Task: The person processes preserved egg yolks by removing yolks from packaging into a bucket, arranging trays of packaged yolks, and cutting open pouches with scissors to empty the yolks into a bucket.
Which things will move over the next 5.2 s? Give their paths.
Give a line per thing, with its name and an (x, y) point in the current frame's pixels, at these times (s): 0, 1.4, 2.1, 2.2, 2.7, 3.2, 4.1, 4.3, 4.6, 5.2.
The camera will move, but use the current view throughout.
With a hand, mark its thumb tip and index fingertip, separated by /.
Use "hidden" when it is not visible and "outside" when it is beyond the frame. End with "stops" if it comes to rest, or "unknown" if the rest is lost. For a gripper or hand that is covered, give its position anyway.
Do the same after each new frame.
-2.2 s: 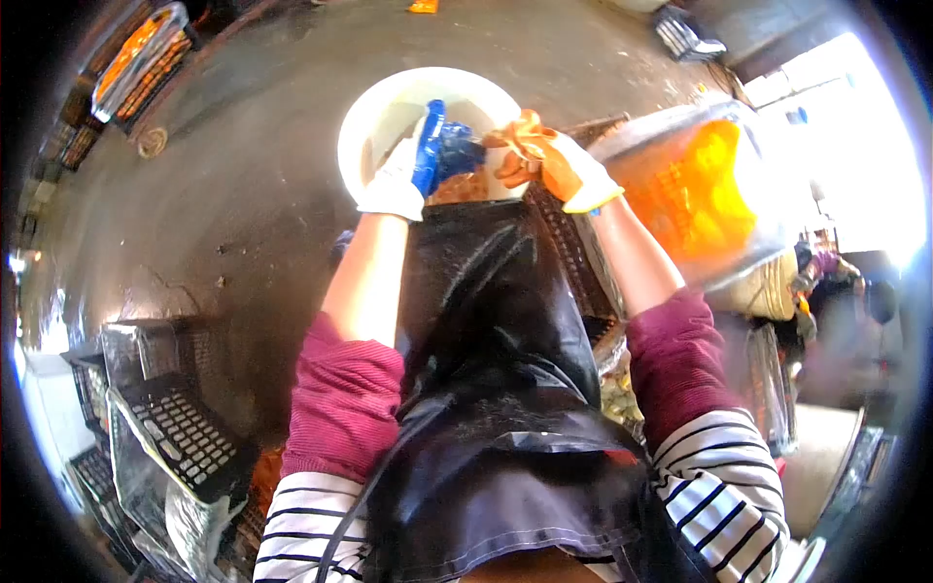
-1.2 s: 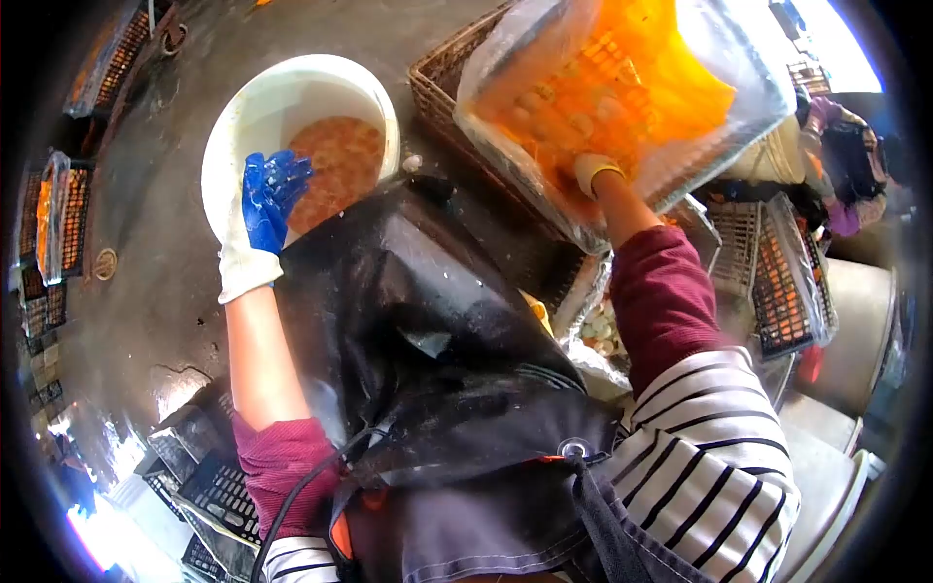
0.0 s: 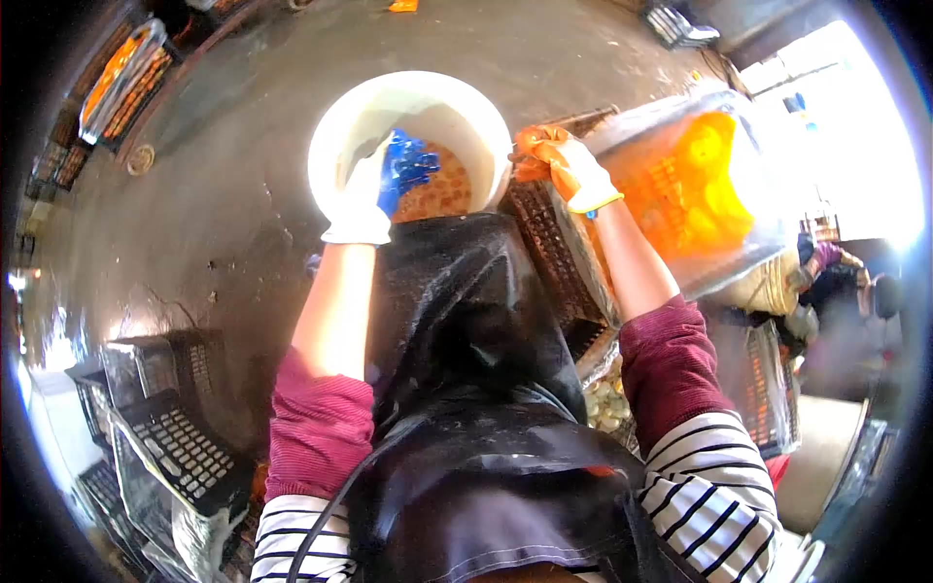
pale preserved egg: (525, 152) (448, 136) hidden hidden hidden hidden hidden hidden hidden hidden
pale preserved egg: hidden hidden hidden hidden hidden (614, 227) (413, 148) (414, 151) (390, 148) (410, 134)
left hand: (398, 134)/(419, 143) (431, 138)/(436, 122) (376, 130)/(384, 125) (378, 128)/(393, 126) (403, 132)/(420, 143) (412, 141)/(421, 141) (411, 151)/(410, 142) (405, 151)/(406, 144) (381, 138)/(393, 135) (389, 127)/(401, 126)
right hand: (533, 141)/(522, 135) (449, 126)/(434, 128) (657, 372)/(665, 358) (664, 362)/(669, 359) (604, 256)/(605, 249) (619, 246)/(614, 227) (435, 173)/(421, 153) (424, 169)/(416, 152) (399, 137)/(391, 144) (421, 141)/(421, 127)

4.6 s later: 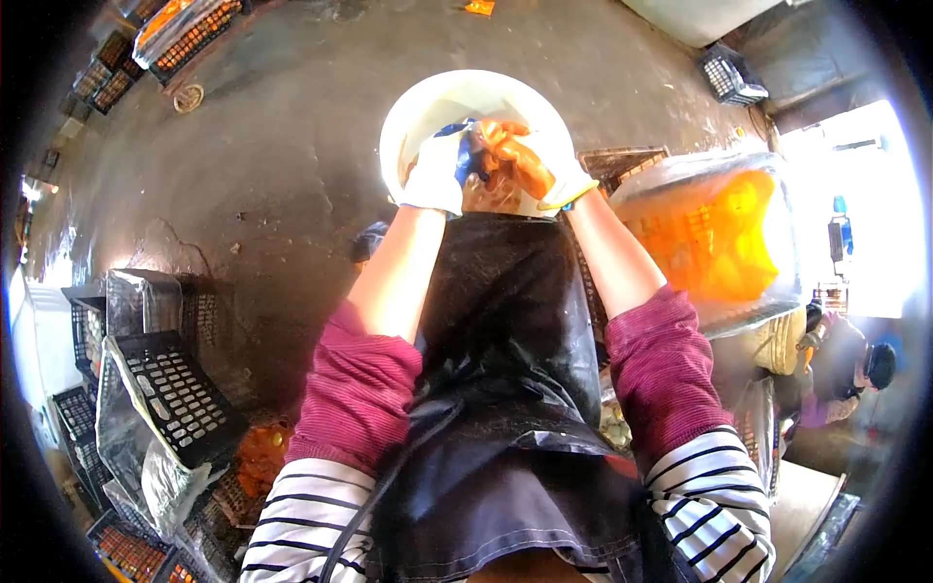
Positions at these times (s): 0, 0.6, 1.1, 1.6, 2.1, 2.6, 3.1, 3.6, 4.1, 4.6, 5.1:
pale preserved egg: (480, 140) (497, 132) (560, 158) (638, 169) hidden hidden hidden hidden hidden hidden hidden
pale preserved egg: hidden hidden hidden hidden hidden hidden hidden (561, 170) (487, 140) (490, 145) (475, 136)
left hand: (471, 128)/(482, 129) (485, 119)/(491, 122) (438, 108)/(474, 109) (433, 111)/(465, 114) (462, 118)/(486, 126) (461, 128)/(486, 132) (492, 146)/(501, 137) (551, 158)/(555, 137) (487, 137)/(496, 141) (486, 144)/(485, 136) (473, 132)/(486, 126)
right hand: (496, 131)/(482, 136) (504, 141)/(504, 128) (582, 145)/(556, 158) (654, 157)/(611, 151) (697, 363)/(696, 361) (631, 270)/(632, 258) (626, 246)/(625, 247) (563, 182)/(554, 168) (489, 150)/(489, 151) (503, 164)/(493, 135) (500, 136)/(488, 113)

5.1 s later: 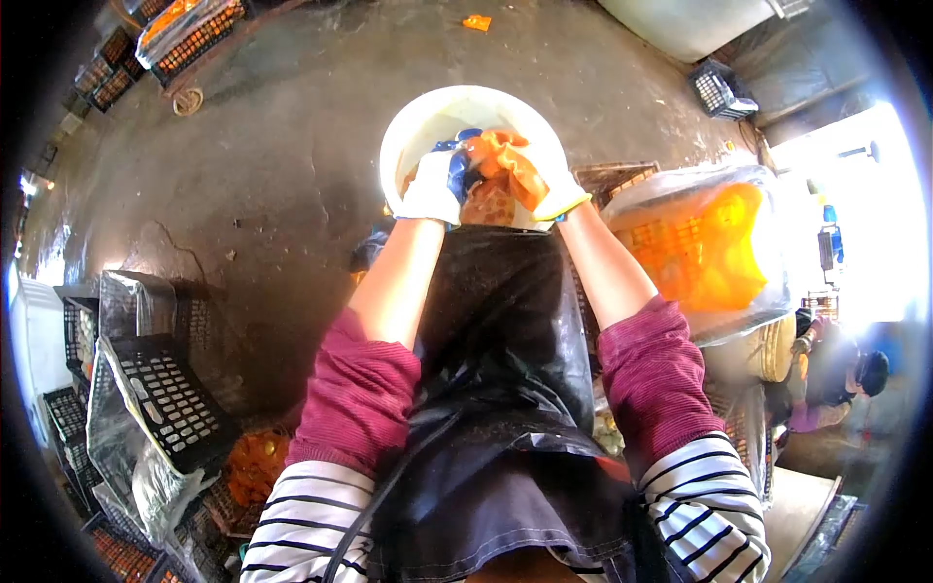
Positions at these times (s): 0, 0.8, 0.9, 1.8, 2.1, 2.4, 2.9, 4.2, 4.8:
left hand: (473, 147)/(485, 141) (444, 120)/(467, 121) (448, 121)/(470, 125) (457, 132)/(485, 140) (466, 131)/(487, 143) (473, 141)/(491, 147) (484, 157)/(499, 147) (483, 136)/(497, 143) (490, 137)/(501, 140)
right hand: (499, 151)/(488, 128) (500, 151)/(492, 141) (508, 145)/(501, 138) (673, 410)/(677, 413) (662, 322)/(668, 312) (633, 319)/(631, 310) (634, 325)/(631, 320) (636, 325)/(633, 320) (637, 330)/(636, 327)

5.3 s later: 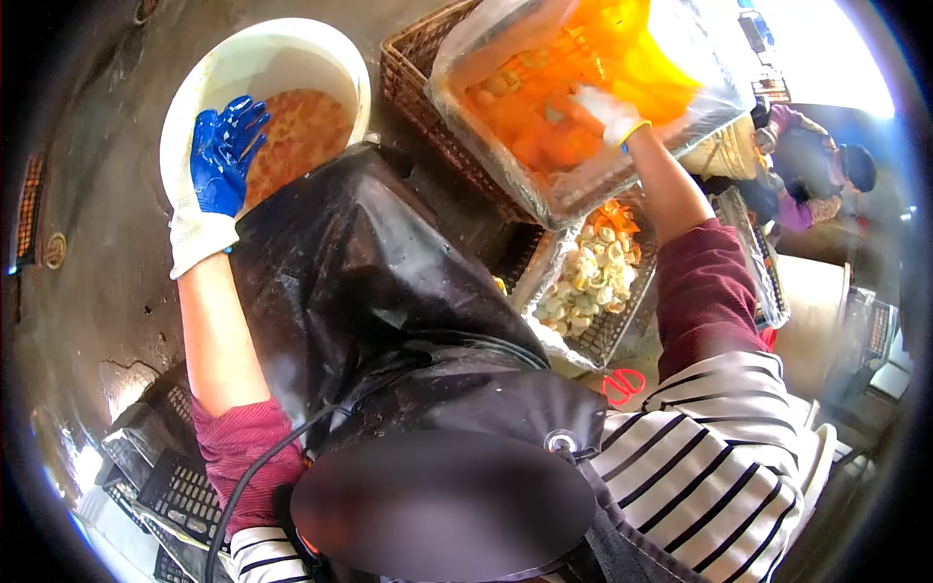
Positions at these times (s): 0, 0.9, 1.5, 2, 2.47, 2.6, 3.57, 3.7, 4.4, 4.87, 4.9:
pale preserved egg: (558, 114) (247, 123) (226, 128) (257, 96) (635, 185) hidden hidden hidden hidden hidden hidden
left hand: (214, 119)/(240, 100) (256, 128)/(265, 122) (222, 134)/(234, 127) (169, 134)/(210, 107) (204, 116)/(252, 100) (219, 116)/(261, 108) (228, 119)/(265, 108) (243, 105)/(278, 105) (235, 117)/(264, 113) stops
right hand: (577, 140)/(567, 122) (258, 144)/(243, 118) (238, 115)/(224, 108) (266, 94)/(255, 89) (643, 184)/(634, 174) (647, 239)/(646, 236) (514, 103)/(511, 93) (500, 91)/(497, 82) (549, 151)/(548, 141) (553, 182)/(540, 165) (548, 176)/(536, 158)

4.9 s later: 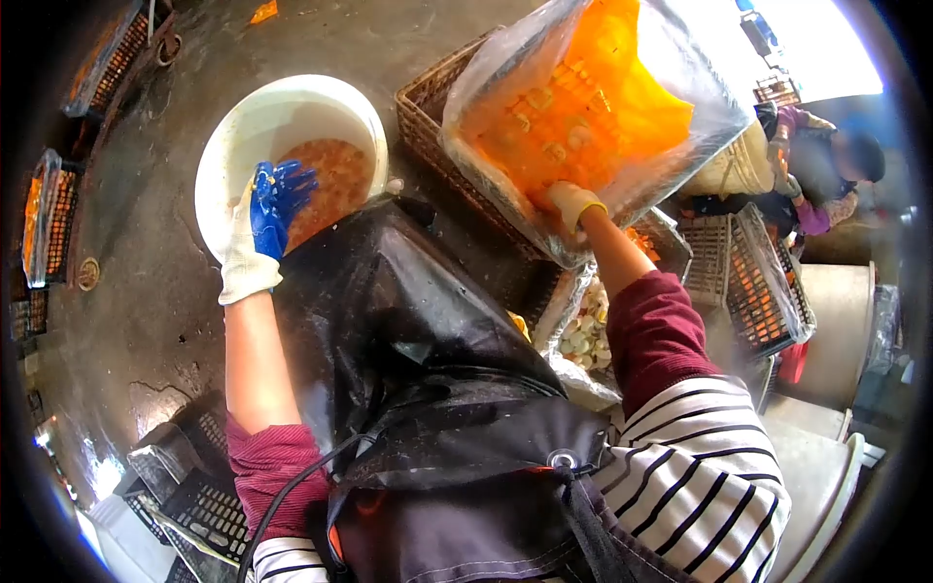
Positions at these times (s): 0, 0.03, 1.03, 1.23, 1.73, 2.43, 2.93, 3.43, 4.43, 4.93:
pale preserved egg: hidden hidden (254, 167) (252, 169) (248, 173) (245, 170) (248, 142) (253, 110) (279, 100) (331, 61)
left hand: (264, 175)/(290, 167) (263, 175)/(289, 168) (259, 165)/(262, 150) (256, 184)/(254, 171) (267, 171)/(270, 165) (262, 157)/(275, 153) (248, 158)/(258, 151) (275, 166)/(282, 151) (245, 168)/(265, 155) (227, 175)/(242, 167)
right hand: (567, 218)/(555, 203) (562, 213)/(550, 196) (261, 174)/(255, 165) (278, 149)/(271, 137) (251, 194)/(242, 182) (225, 182)/(231, 188) (237, 162)/(232, 159) (255, 120)/(250, 117) (277, 113)/(283, 117) (325, 75)/(295, 73)

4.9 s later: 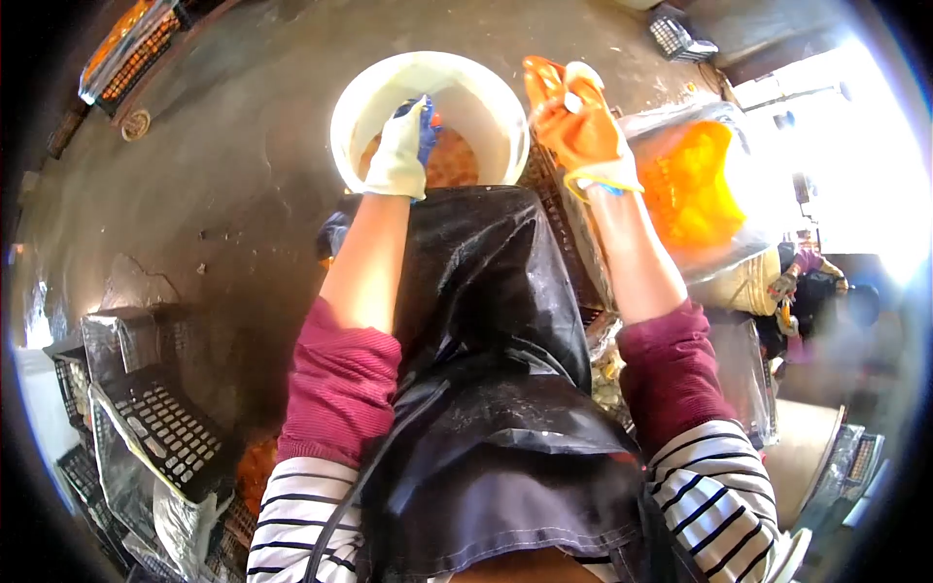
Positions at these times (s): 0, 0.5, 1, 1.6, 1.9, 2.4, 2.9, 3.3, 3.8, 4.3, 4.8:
pale preserved egg: hidden hidden hidden hidden hidden hidden (434, 105) (425, 96) (391, 95) (468, 81) (438, 16)
left hand: (422, 98)/(432, 100) (441, 107)/(450, 108) (449, 120)/(457, 124) (462, 118)/(460, 134) (488, 124)/(477, 111) (430, 120)/(427, 116) (425, 98)/(441, 100) (426, 90)/(426, 80) (388, 93)/(407, 86) (397, 97)/(423, 97) (281, 136)/(302, 128)
right hand: (575, 84)/(546, 67) (672, 339)/(672, 338) (595, 208)/(590, 194) (604, 187)/(596, 184) (546, 127)/(532, 122) (435, 97)/(423, 111) (443, 96)/(435, 94) (439, 91)/(428, 83) (429, 97)/(422, 88) (469, 70)/(464, 79) (453, 18)/(446, 15)

